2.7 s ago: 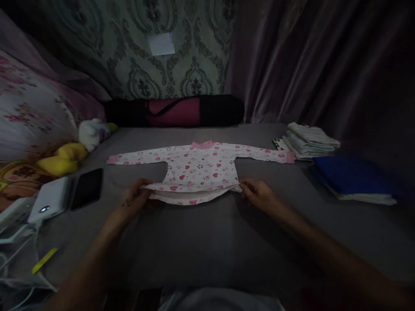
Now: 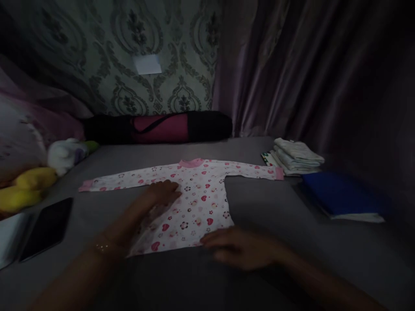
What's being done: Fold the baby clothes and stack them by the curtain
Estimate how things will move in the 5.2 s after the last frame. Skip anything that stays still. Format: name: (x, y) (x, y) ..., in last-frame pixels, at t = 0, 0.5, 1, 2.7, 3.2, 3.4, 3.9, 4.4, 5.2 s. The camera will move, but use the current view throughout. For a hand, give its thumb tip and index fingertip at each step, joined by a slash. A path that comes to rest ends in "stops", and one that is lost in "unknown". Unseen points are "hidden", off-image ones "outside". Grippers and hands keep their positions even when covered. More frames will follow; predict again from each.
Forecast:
left hand: (180, 192)/(177, 190) (214, 169)/(218, 168) (219, 167)/(219, 166) (223, 170)/(220, 164) unknown
right hand: (218, 251)/(203, 242) (281, 172)/(286, 178) (272, 171)/(277, 178) (211, 140)/(213, 137) unknown

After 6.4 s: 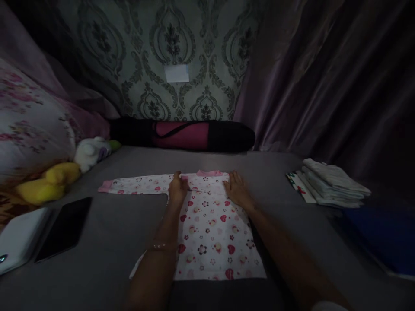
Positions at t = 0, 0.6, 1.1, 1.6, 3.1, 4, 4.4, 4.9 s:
left hand: (185, 181)/(182, 173) (189, 179)/(189, 176) (204, 187)/(195, 178) (202, 186)/(194, 177) (210, 196)/(207, 186) (115, 180)/(111, 186) unknown
right hand: (226, 183)/(230, 174) (221, 184)/(228, 174) (210, 194)/(214, 182) (230, 190)/(235, 180) (249, 290)/(234, 256) (176, 188)/(179, 179) (173, 187)/(178, 176) (173, 188)/(177, 176)

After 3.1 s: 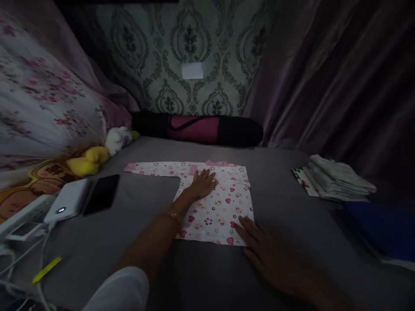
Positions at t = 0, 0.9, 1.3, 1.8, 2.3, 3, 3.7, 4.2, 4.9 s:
left hand: (216, 181)/(214, 174) (137, 163)/(133, 167) unknown
right hand: (245, 252)/(235, 227) (188, 172)/(190, 165) (185, 171)/(189, 164) (184, 172)/(188, 164) (186, 168)/(188, 161) (237, 162)/(224, 167) (238, 174)/(239, 172) (239, 171)/(236, 169) (214, 178)/(220, 170)

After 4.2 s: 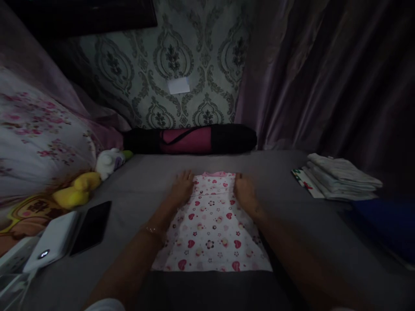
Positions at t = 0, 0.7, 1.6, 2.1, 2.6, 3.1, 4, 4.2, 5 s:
left hand: (195, 182)/(196, 175) (203, 186)/(200, 178) (199, 187)/(197, 178) (199, 186)/(195, 174) (165, 230)/(158, 218) (161, 251)/(157, 251) (160, 256)/(164, 247) (159, 252)/(162, 254) (153, 264)/(161, 246)
right hand: (237, 181)/(234, 178) (212, 191)/(218, 181) (231, 193)/(231, 183) (231, 193)/(232, 178) (267, 250)/(259, 235) (270, 269)/(257, 256) (274, 258)/(256, 243) (280, 255)/(263, 245) (278, 262)/(260, 253)

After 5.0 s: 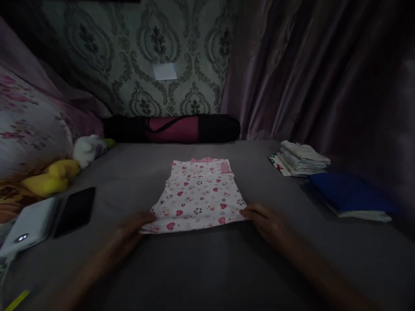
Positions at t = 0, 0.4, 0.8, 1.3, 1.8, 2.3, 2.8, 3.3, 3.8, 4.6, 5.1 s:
white and pink patterned baby shirt: (200, 195) (202, 213) (203, 194) (202, 184) stops
left hand: (147, 232)/(153, 220) (140, 265)/(151, 254) (163, 194)/(162, 193) (169, 171)/(170, 172) (170, 169)/(170, 171) (167, 170)/(165, 179) (171, 202)/(168, 204) (169, 199)/(161, 207) (168, 184)/(167, 188) (192, 178)/(185, 171) (191, 178)/(183, 171)
right hand: (253, 219)/(240, 215) (266, 248)/(253, 249) (242, 192)/(240, 192) (234, 169)/(232, 171) (231, 167)/(232, 171) (237, 167)/(235, 175) (235, 192)/(241, 199) (242, 194)/(245, 201) (234, 179)/(234, 184) (200, 181)/(204, 171) (213, 178)/(216, 170)

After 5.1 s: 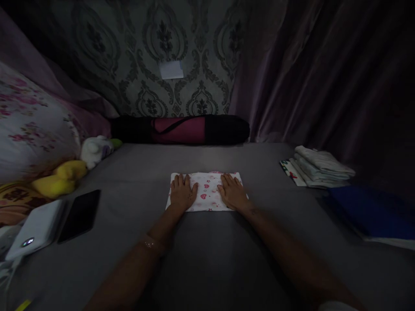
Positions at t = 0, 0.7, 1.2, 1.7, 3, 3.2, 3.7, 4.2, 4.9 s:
left hand: (196, 184)/(187, 175) (187, 182)/(178, 176) (179, 191)/(174, 184) (177, 196)/(175, 187) (175, 197)/(176, 188) (174, 195)/(176, 188) (171, 194)/(174, 186) (165, 194)/(169, 185) (162, 194)/(165, 186)
right hand: (219, 186)/(222, 176) (225, 184)/(230, 175) (222, 184)/(224, 174) (222, 185)/(224, 176) (191, 189)/(194, 178) (191, 189)/(194, 178) (178, 189)/(181, 178) (176, 189)/(179, 178) (166, 192)/(167, 183)

